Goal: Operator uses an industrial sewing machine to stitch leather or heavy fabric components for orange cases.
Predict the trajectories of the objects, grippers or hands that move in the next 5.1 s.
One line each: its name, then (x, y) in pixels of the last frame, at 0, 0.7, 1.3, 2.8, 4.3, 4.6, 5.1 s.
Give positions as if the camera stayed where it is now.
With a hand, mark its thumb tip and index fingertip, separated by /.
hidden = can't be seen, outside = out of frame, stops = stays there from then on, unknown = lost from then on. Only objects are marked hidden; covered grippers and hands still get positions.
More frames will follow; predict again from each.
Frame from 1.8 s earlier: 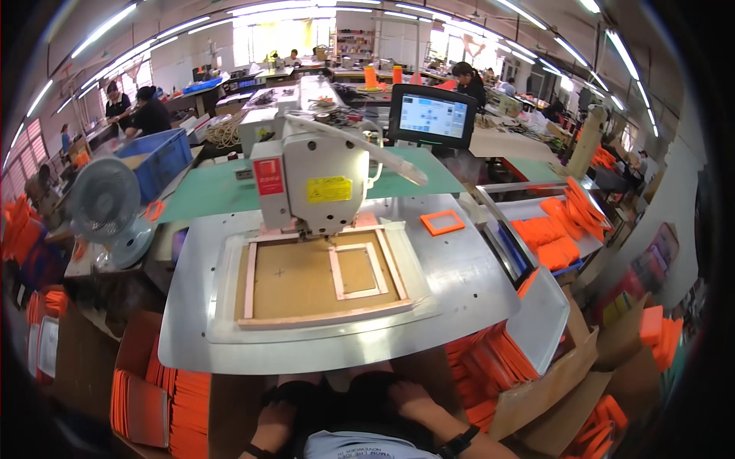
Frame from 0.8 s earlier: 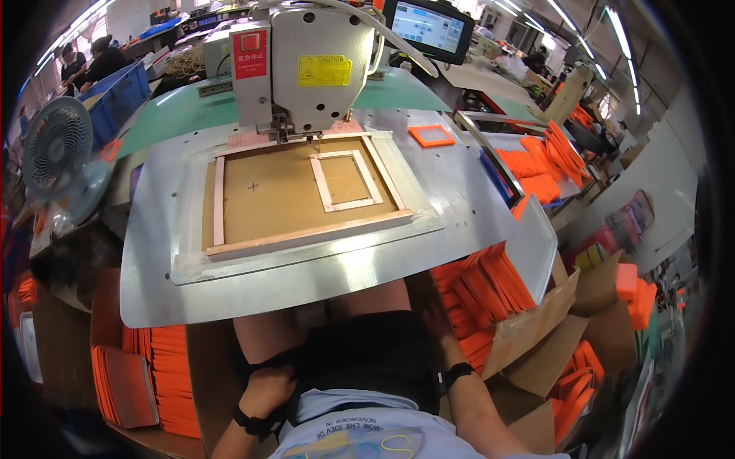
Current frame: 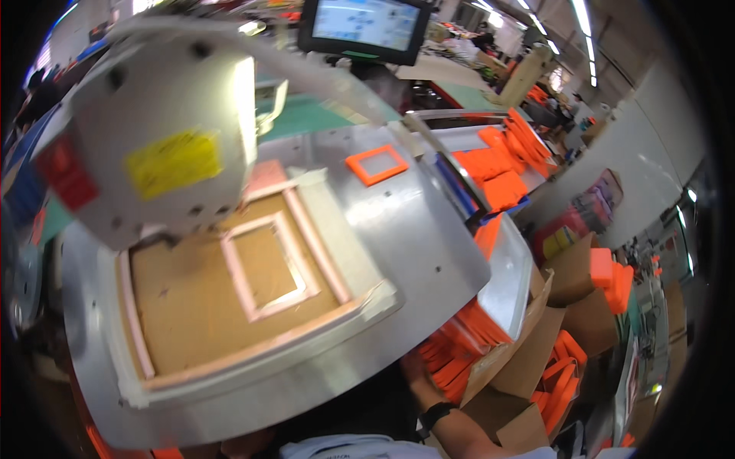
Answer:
left hand: (270, 424)/(264, 408) (269, 407)/(270, 392) (245, 430)/(248, 414) (281, 340)/(277, 281) (220, 348)/(219, 293) (228, 349)/(229, 290) (228, 347)/(224, 293)
right hand: (398, 346)/(399, 342) (409, 343)/(410, 341) (394, 406)/(396, 401) (401, 236)/(396, 218) (389, 193)/(384, 167) (440, 178)/(434, 162) (373, 178)/(377, 172)

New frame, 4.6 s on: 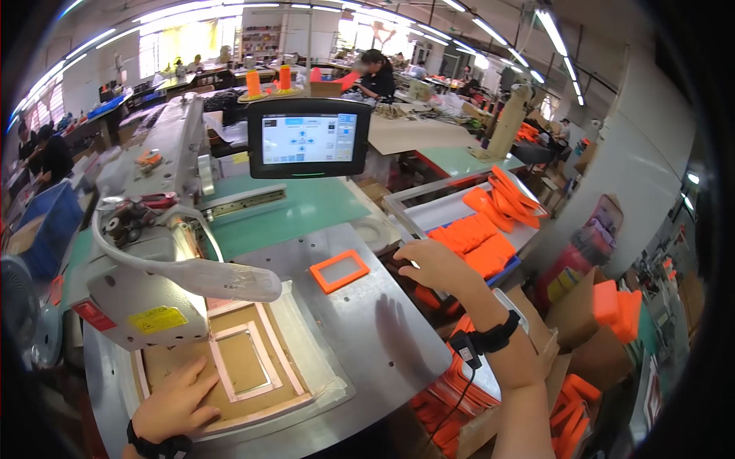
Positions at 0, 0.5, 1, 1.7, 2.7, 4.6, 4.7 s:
small orange rectangular window frame: (339, 271) (330, 272) (339, 250) (239, 361) stops
orange first-aid case shell with silver lining: (496, 342) (496, 342) (496, 342) (496, 342) (496, 342) (536, 313) (539, 309)
left hand: (217, 416)/(218, 375) (217, 415)/(215, 376) (211, 407)/(207, 371) (229, 399)/(233, 367) (242, 388)/(234, 360) (237, 397)/(233, 361) (237, 398)/(232, 360)
right hand: (400, 274)/(395, 258) (343, 276)/(347, 270) (371, 248)/(364, 254) (281, 360)/(258, 354) (276, 372)/(257, 332) (545, 341)/(536, 337) (553, 341)/(542, 336)

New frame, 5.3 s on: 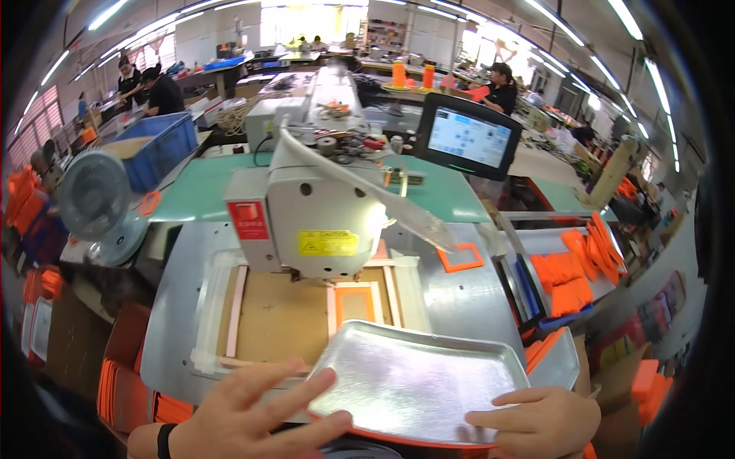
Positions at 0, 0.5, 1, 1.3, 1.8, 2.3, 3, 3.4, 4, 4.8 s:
orange first-aid case shell with silver lining: (418, 383) (310, 330) (309, 311) (314, 318) (316, 321) (325, 315) (339, 311) (349, 309) (358, 319) (322, 316)
left hand: (312, 441)/(326, 403) (251, 370)/(250, 360) (262, 358)/(264, 349) (267, 366)/(272, 358) (272, 370)/(275, 360) (293, 353)/(301, 309) (301, 375)/(320, 309) (294, 377)/(308, 310) (295, 369)/(308, 301) (313, 375)/(332, 323)
right hand: (490, 452)/(488, 440) (409, 372)/(421, 354) (390, 359)/(400, 346) (396, 364)/(397, 350) (396, 356)/(394, 285) (393, 355)/(391, 284) (393, 353)/(390, 281) (390, 343)/(397, 317) (378, 327)/(386, 301) (398, 343)/(390, 283)

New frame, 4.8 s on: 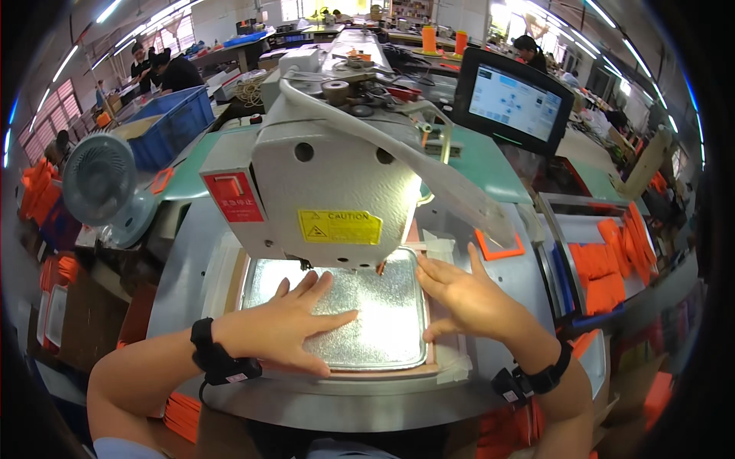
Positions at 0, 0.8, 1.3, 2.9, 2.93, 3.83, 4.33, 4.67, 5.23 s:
orange first-aid case shell with silver lining: (339, 310) (336, 317) (334, 315) (305, 282) (305, 281) (342, 293) (347, 292) (351, 290) (338, 304)
left hand: (325, 375)/(352, 315) (329, 377)/(355, 323) (328, 375)/(351, 324) (292, 335)/(318, 284) (292, 332)/(317, 282) (317, 301)/(323, 284) (327, 304)/(327, 284) (332, 319)/(335, 276) (292, 314)/(279, 264)
right hand: (425, 340)/(421, 270) (430, 342)/(424, 277) (429, 342)/(424, 277) (386, 308)/(383, 265) (385, 305)/(382, 264) (412, 273)/(405, 230) (418, 279)/(402, 221) (418, 289)/(401, 231) (419, 324)/(432, 281)

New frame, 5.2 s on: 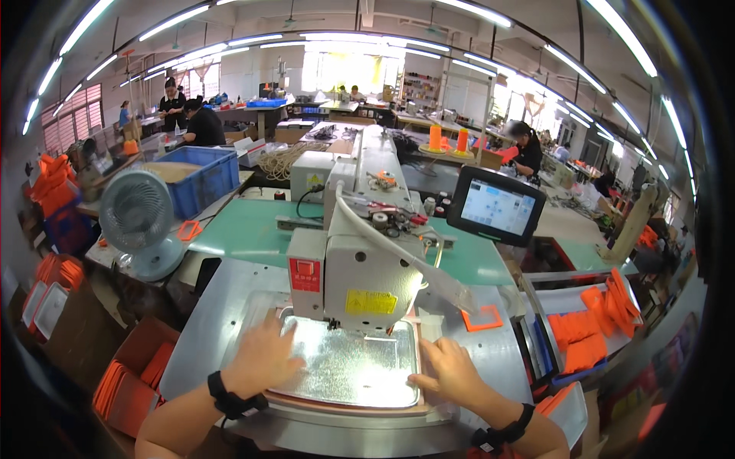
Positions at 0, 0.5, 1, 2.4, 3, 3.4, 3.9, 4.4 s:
orange first-aid case shell with silver lining: (345, 360) (323, 360) (285, 342) (212, 322) (205, 315) (194, 331) (199, 331) (113, 363)
left hand: (305, 365)/(297, 325) (247, 355)/(253, 340) (284, 399)/(250, 352) (186, 361)/(192, 332) (190, 363)/(187, 346) (190, 366)/(193, 354) (192, 367)/(194, 355) (151, 353)/(166, 339)
right hand: (410, 379)/(422, 347) (396, 373)/(405, 368) (362, 374)/(365, 371) (383, 367)/(380, 364) (376, 363)/(377, 367) (352, 440)/(343, 436) (352, 438)/(342, 435) (358, 432)/(346, 430)

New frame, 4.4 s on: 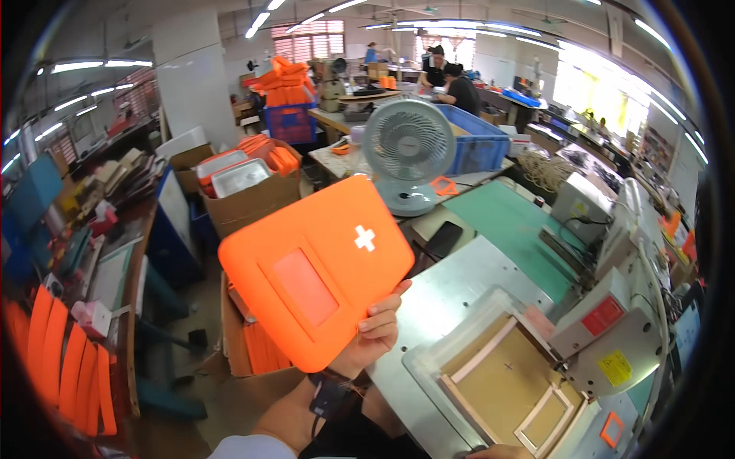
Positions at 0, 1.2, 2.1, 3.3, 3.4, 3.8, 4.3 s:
small orange rectangular window frame: (304, 288) (310, 303) (318, 304) hidden hidden hidden hidden
orange first-aid case shell with silver lining: (318, 270) (334, 274) (339, 274) (286, 326) (288, 328) (313, 318) (386, 273)
left hand: (373, 285)/(403, 284) (373, 297)/(374, 310) (374, 296)/(379, 311) (268, 325)/(262, 322) (267, 326)/(262, 323) (297, 318)/(290, 309) (306, 259)/(356, 281)

